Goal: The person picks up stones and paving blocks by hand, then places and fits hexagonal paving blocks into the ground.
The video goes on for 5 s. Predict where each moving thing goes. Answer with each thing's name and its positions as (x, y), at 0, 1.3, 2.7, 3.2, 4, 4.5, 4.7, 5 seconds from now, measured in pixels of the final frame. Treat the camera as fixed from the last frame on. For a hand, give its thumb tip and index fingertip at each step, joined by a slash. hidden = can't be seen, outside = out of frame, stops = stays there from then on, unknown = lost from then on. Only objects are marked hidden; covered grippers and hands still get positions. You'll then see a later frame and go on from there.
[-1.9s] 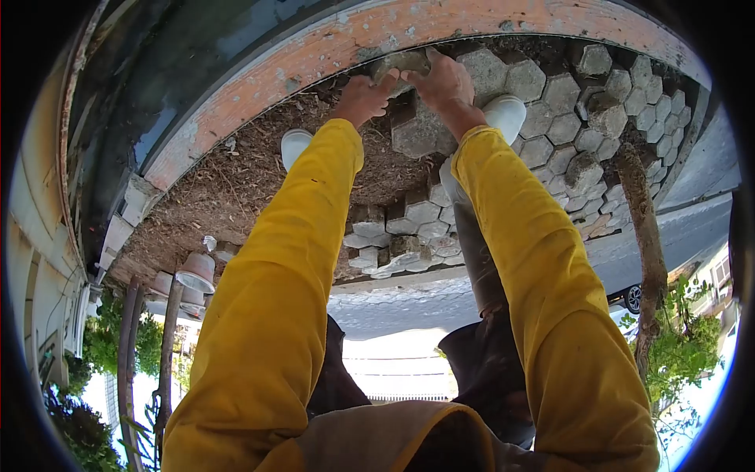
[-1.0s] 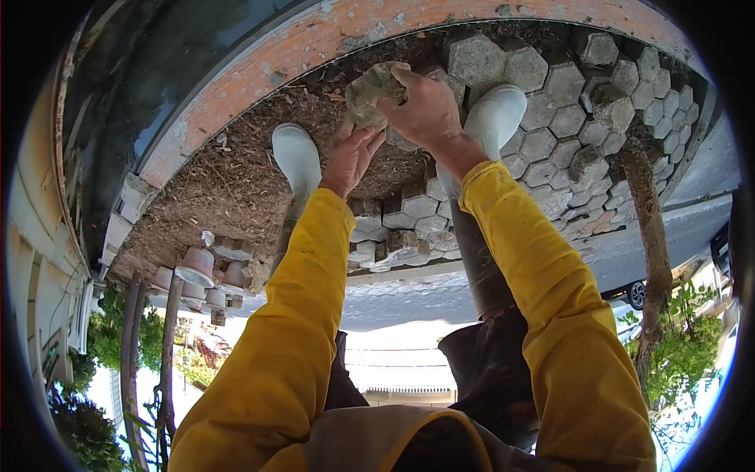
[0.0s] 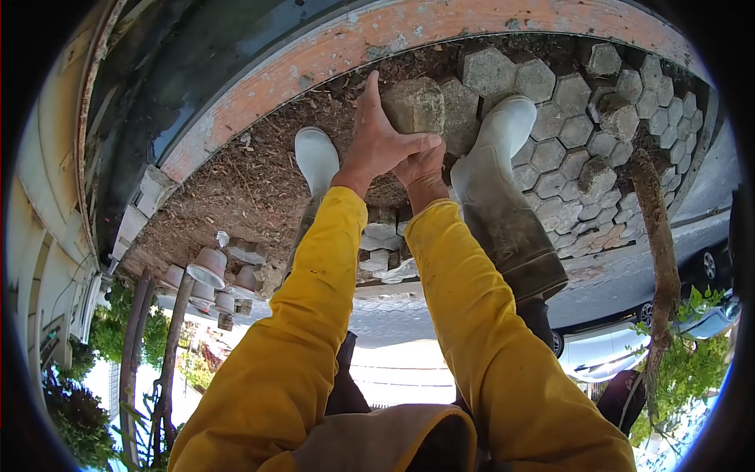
small broken concrete paver piece: (414, 107) (417, 67) (385, 86) (401, 74) (389, 88) (386, 110) (370, 148) (360, 166)
left hand: (430, 135)/(382, 72) (442, 81)/(382, 56) (394, 108)/(372, 88) (412, 95)/(389, 75) (397, 106)/(380, 91) (385, 124)/(374, 113) (364, 163)/(360, 148) (356, 179)/(348, 159)
right hand: (428, 117)/(401, 100) (438, 73)/(447, 73) (414, 99)/(418, 97) (425, 83)/(437, 79) (411, 96)/(422, 99) (439, 108)/(442, 108) (477, 123)/(479, 118) (574, 247)/(572, 240)

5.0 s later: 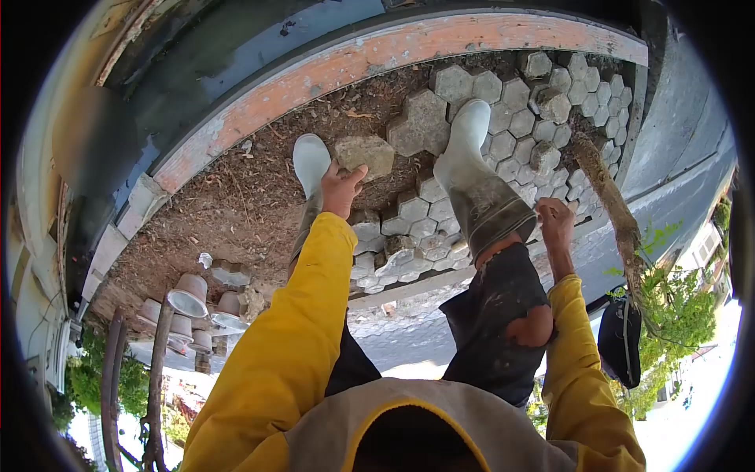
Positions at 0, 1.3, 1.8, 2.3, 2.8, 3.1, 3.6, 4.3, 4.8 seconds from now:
small broken concrete paver piece: (365, 156) (386, 102) (390, 102) (389, 100) (393, 97) (393, 104) (406, 95) (469, 107) (478, 102)
left hand: (364, 164)/(352, 153) (423, 126)/(404, 112) (423, 132)/(396, 127) stops
right hand: (537, 195)/(535, 192) (391, 110)/(357, 93) (395, 106)/(357, 95) (396, 106)/(356, 92) (397, 102)/(361, 86) (399, 107)/(363, 95) (415, 101)/(383, 79) (464, 118)/(468, 91) (474, 113)/(481, 85)

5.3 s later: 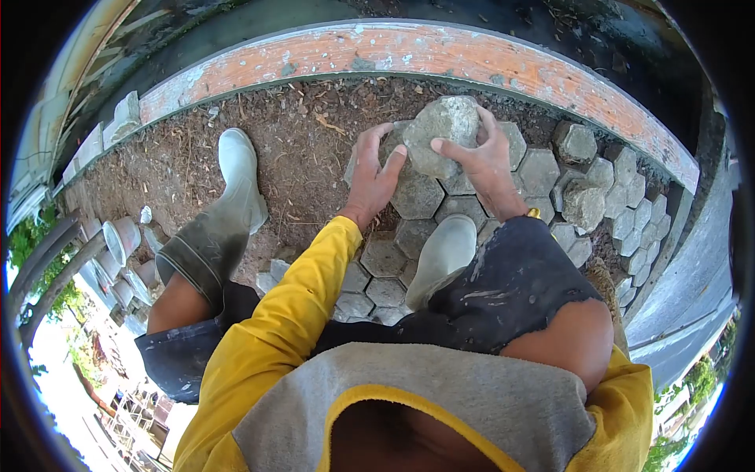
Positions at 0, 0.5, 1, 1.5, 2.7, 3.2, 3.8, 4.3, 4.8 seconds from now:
small broken concrete paver piece: (441, 136) (379, 113) (385, 102) (387, 101) (389, 99) (388, 98) (389, 99) (400, 101) (400, 101)
left hand: (405, 152)/(392, 128) (369, 124)/(360, 107) (378, 118)/(361, 85) (375, 104)/(367, 85) (383, 106)/(371, 82) (379, 98)/(368, 82) (379, 104)/(362, 91) (401, 117)/(384, 89) (394, 120)/(365, 93)
right hand: (437, 142)/(467, 107) (396, 134)/(418, 105) (417, 131)/(431, 108) (423, 125)/(436, 102) (405, 109)/(416, 87) (405, 100)/(417, 91) (410, 103)/(416, 89) (527, 98)/(482, 85) (443, 147)/(422, 82)

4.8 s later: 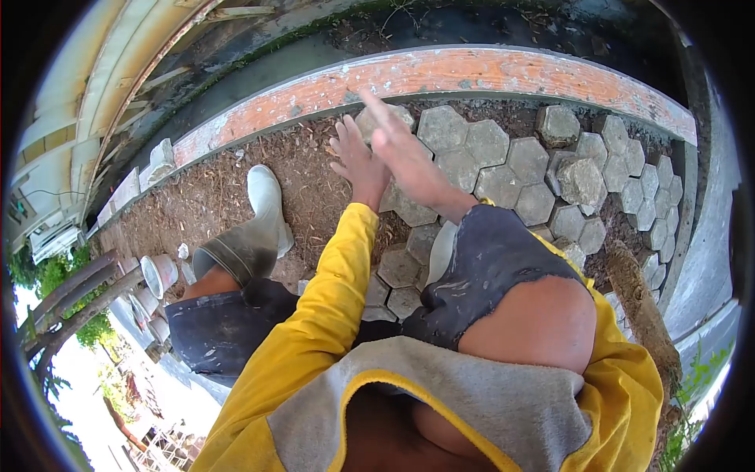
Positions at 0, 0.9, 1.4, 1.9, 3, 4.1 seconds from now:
left hand: (376, 133)/(353, 118) (385, 141)/(364, 110) (381, 143)/(362, 109) (273, 184)/(275, 156) (181, 348)/(179, 315) (165, 333)/(173, 325)
right hand: (390, 127)/(379, 92) (401, 170)/(407, 137) (431, 168)/(436, 133) (491, 168)/(497, 144) (306, 165)/(296, 160) (139, 279)/(151, 265)

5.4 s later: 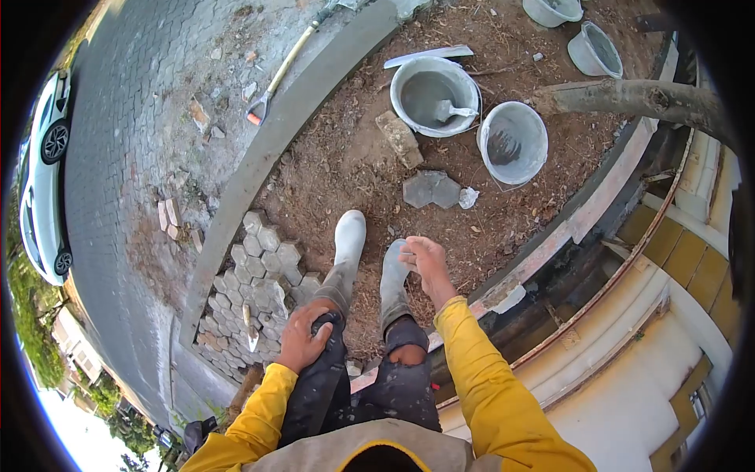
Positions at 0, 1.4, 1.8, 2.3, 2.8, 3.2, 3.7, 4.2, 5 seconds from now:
three-hexagon concrete paving block: (399, 138) (380, 151) (376, 174) (373, 246) (354, 313) (344, 351) (336, 347) (332, 339) (325, 338)
left hand: (331, 327)/(329, 312) (320, 291)/(317, 281) (353, 313)/(346, 303) (369, 365)/(364, 359) (353, 337)/(371, 328) (344, 367)/(350, 356) (336, 365)/(336, 353) (336, 354)/(340, 347) (338, 347)/(340, 341)
right hand: (410, 239)/(406, 240) (384, 147)/(378, 155) (377, 172)/(382, 177) (367, 259)/(383, 252) (354, 332)/(368, 313) (350, 368)/(361, 351) (316, 337)/(326, 330) (321, 338)/(323, 328) (316, 341)/(314, 333)

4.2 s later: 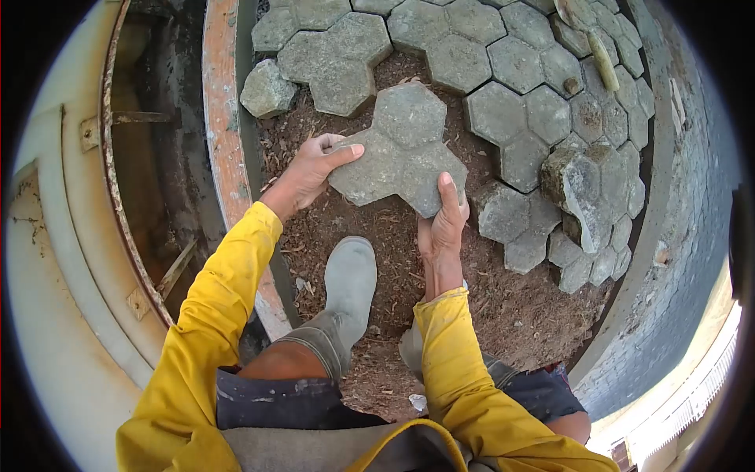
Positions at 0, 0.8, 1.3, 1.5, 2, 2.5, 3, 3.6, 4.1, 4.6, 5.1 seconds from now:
three-hexagon concrete paving block: (401, 153) (405, 121) (408, 119) (407, 125) (402, 130) (398, 124) (402, 126) (395, 144) (385, 204) (395, 145) (393, 106)
left hand: (363, 148)/(359, 142) (360, 124)/(357, 118) (366, 127)/(348, 122) (366, 129)/(342, 120) (335, 123)/(323, 69) (335, 119)/(332, 69) (341, 119)/(334, 67) (346, 119)/(331, 69) (349, 176)/(353, 141) (359, 160)/(366, 144) (360, 124)/(367, 118)
right hand: (446, 173)/(444, 162) (445, 137)/(451, 126) (446, 127)/(466, 125) (435, 145)/(476, 140) (412, 178)/(427, 99) (419, 160)/(412, 93) (418, 162)/(412, 97) (417, 176)/(402, 112) (421, 206)/(344, 215) (426, 153)/(459, 134) (422, 124)/(447, 93)

